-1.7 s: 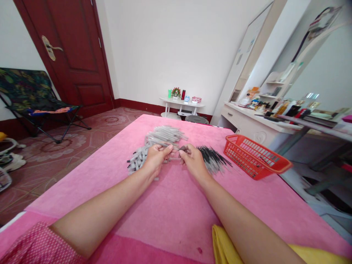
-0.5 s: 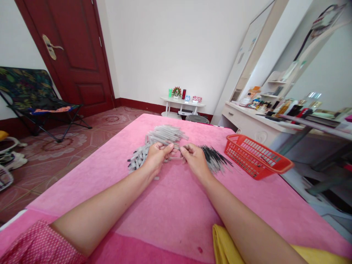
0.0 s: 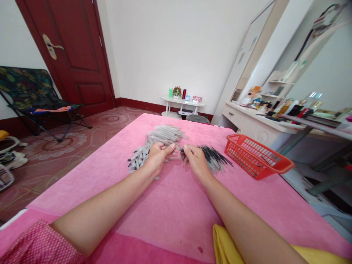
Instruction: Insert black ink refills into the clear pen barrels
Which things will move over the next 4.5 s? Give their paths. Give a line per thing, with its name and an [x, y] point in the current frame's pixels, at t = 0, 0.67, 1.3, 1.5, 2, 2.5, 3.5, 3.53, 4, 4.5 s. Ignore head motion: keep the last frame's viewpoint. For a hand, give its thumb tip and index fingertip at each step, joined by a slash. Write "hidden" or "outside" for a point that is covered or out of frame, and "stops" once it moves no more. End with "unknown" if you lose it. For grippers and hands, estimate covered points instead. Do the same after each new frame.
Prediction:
right hand: [183, 146]/[182, 155] [183, 147]/[182, 156] [183, 147]/[182, 156] [182, 147]/[181, 156] [181, 147]/[181, 157] [181, 148]/[181, 158] [172, 156]/[174, 163] [171, 158]/[174, 164] [162, 177]/[163, 174] [162, 180]/[163, 179]

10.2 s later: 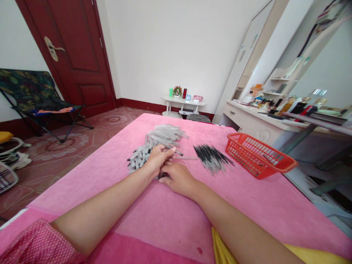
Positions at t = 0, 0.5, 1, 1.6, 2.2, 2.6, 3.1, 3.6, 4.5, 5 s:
clear pen barrel with black tip: [173, 151] [173, 151] [173, 151] [173, 152] [173, 152] [173, 152] [173, 151] [172, 149] [179, 145] [163, 132]
left hand: [178, 149]/[175, 150] [178, 149]/[175, 150] [178, 149]/[175, 150] [179, 149]/[175, 151] [179, 150]/[175, 151] [179, 150]/[175, 151] [178, 149]/[175, 150] [177, 146]/[173, 147] [179, 155]/[179, 159] [170, 139]/[171, 140]
right hand: [161, 181]/[160, 177] [161, 182]/[160, 177] [161, 181]/[160, 177] [161, 181]/[160, 177] [161, 181]/[159, 177] [161, 182]/[159, 177] [161, 182]/[160, 177] [166, 181]/[163, 180] [204, 149]/[206, 152] [179, 167]/[174, 164]

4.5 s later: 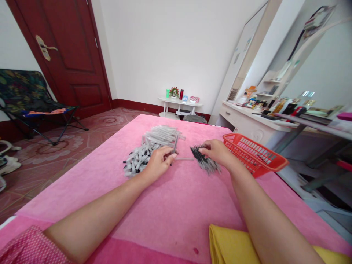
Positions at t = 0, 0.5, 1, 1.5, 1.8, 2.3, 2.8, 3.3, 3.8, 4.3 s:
clear pen barrel with black tip: [175, 146] [159, 134] [154, 132] [162, 137] [171, 142] [183, 157] [181, 154] [183, 155] [182, 152] [181, 153]
small translucent pen cap: [152, 180] [152, 180] [152, 180] [178, 153] [189, 142] [198, 141] [197, 143] [195, 147] hidden hidden
left hand: [176, 156]/[175, 160] [166, 141]/[167, 141] [161, 138]/[163, 138] [168, 143]/[168, 145] [172, 149]/[173, 150] [182, 164]/[182, 169] [176, 159]/[179, 163] [178, 160]/[179, 165] [176, 153]/[173, 164] [174, 156]/[171, 163]
right hand: [200, 150]/[202, 153] [175, 169]/[170, 166] [156, 188]/[148, 181] [159, 178]/[157, 176] [188, 150]/[184, 142] [199, 142]/[198, 141] [200, 146]/[196, 144] [197, 149]/[194, 148] [193, 146]/[192, 152] [192, 148]/[191, 155]

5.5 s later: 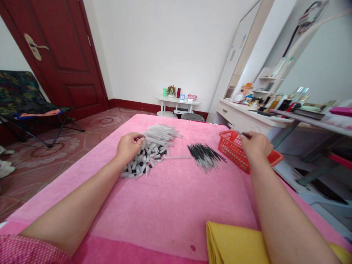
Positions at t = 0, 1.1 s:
clear pen barrel with black tip: [242, 135] [254, 122]
left hand: [143, 139]/[144, 138] [173, 158]/[177, 158]
right hand: [241, 135]/[244, 134] [250, 125]/[248, 124]

